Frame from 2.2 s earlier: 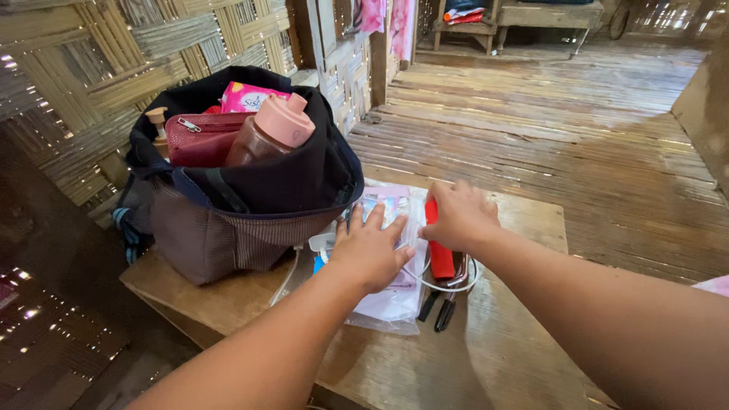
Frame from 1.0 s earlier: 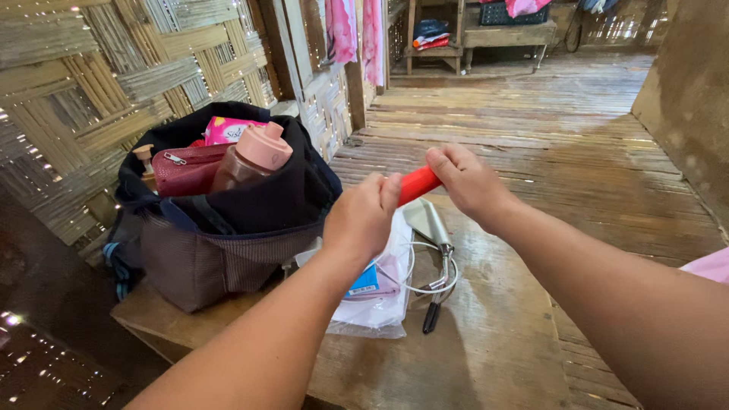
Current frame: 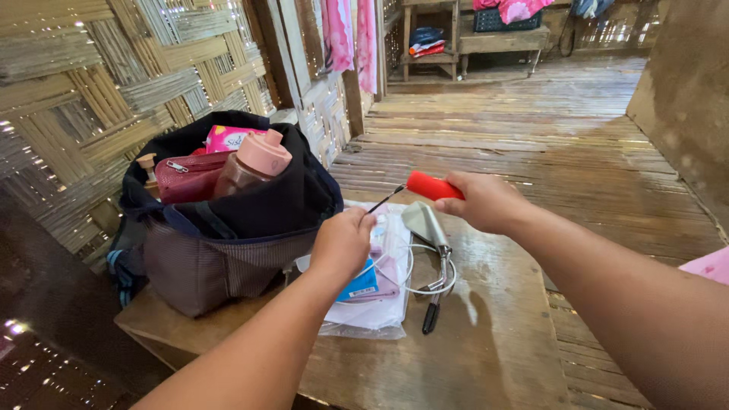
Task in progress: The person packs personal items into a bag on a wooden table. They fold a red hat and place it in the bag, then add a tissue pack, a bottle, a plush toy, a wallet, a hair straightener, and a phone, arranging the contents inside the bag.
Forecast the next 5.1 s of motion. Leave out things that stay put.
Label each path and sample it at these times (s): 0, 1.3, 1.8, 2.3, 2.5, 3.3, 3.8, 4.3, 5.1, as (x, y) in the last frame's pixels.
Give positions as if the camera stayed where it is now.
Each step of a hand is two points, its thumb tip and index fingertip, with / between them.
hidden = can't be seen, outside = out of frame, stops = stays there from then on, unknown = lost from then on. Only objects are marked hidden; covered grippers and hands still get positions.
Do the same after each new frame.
red zip pouch: (439, 188) (392, 189) (386, 191) (388, 192) (390, 198) (368, 170) (208, 107) (179, 141) (203, 164)
left hand: (374, 215)/(371, 222) (380, 203)/(375, 197) (366, 198)/(363, 198) (365, 173)/(365, 183) (374, 180)/(367, 188) (363, 187)/(360, 157) (209, 126)/(195, 93) (180, 148)/(172, 134) (204, 170)/(211, 175)
right hand: (436, 205)/(447, 192) (409, 191)/(413, 173) (403, 193)/(403, 186) (394, 212)/(398, 183) (397, 223)/(402, 203) (378, 190)/(369, 156) (253, 115)/(223, 69) (225, 133)/(214, 102) (235, 139)/(239, 135)

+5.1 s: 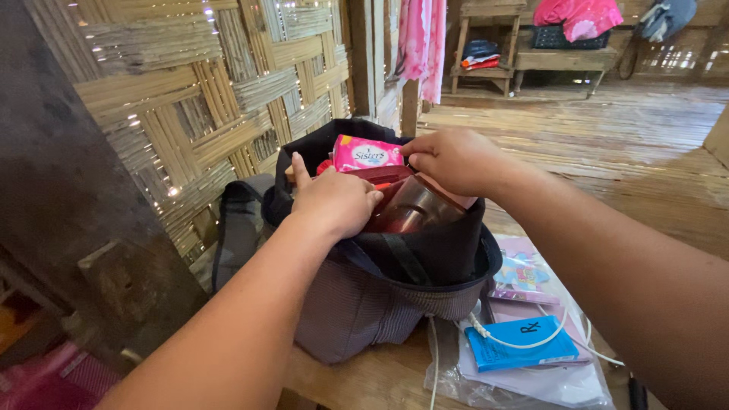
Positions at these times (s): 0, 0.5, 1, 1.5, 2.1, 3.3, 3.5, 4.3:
red zip pouch: (376, 188) (369, 197) (362, 206) stops
pale grey-green pouch with strap: (577, 274) (577, 274) (577, 274) (577, 274) (585, 245) (574, 251) (556, 244) (577, 272)
left hand: (378, 195)/(373, 199) (395, 171)/(389, 165) (559, 221)/(567, 176) (620, 343)/(598, 294) (624, 331)/(586, 286) (692, 290)/(638, 255) (675, 286)/(634, 244) (711, 341)/(650, 287)
right hand: (414, 161)/(408, 154) (468, 140)/(455, 127) (589, 206)/(574, 189) (625, 316)/(618, 267) (685, 305)/(652, 265) (690, 301)/(675, 268) (683, 307)/(670, 299) (703, 317)/(677, 271)

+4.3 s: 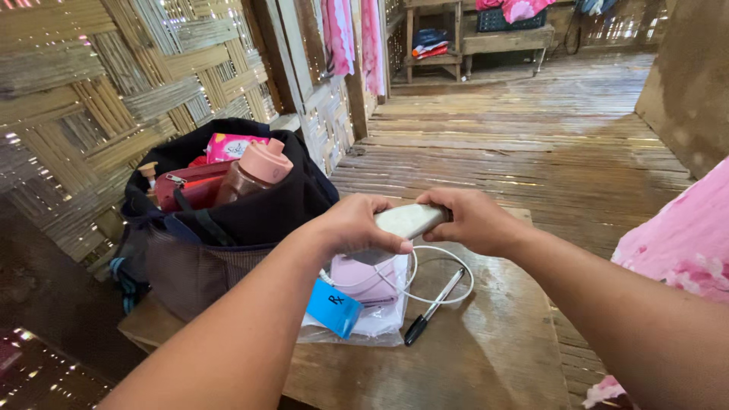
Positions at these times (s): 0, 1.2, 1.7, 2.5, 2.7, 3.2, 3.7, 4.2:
pale grey-green pouch with strap: (401, 224) (359, 132) (244, 100) (227, 122) (229, 132) (243, 162) (257, 156) hidden
left hand: (408, 251)/(401, 223) (339, 155)/(324, 107) (210, 119)/(178, 74) (182, 117)/(182, 104) (186, 123)/(188, 111) (198, 163)/(195, 138) (232, 150)/(226, 139) (227, 146)/(225, 136)
right hand: (428, 239)/(416, 208) (386, 145)/(384, 116) (267, 102)/(250, 69) (255, 112)/(257, 109) (278, 129)/(283, 129) (294, 140)/(282, 133) (274, 128)/(285, 137) (289, 119)/(292, 135)

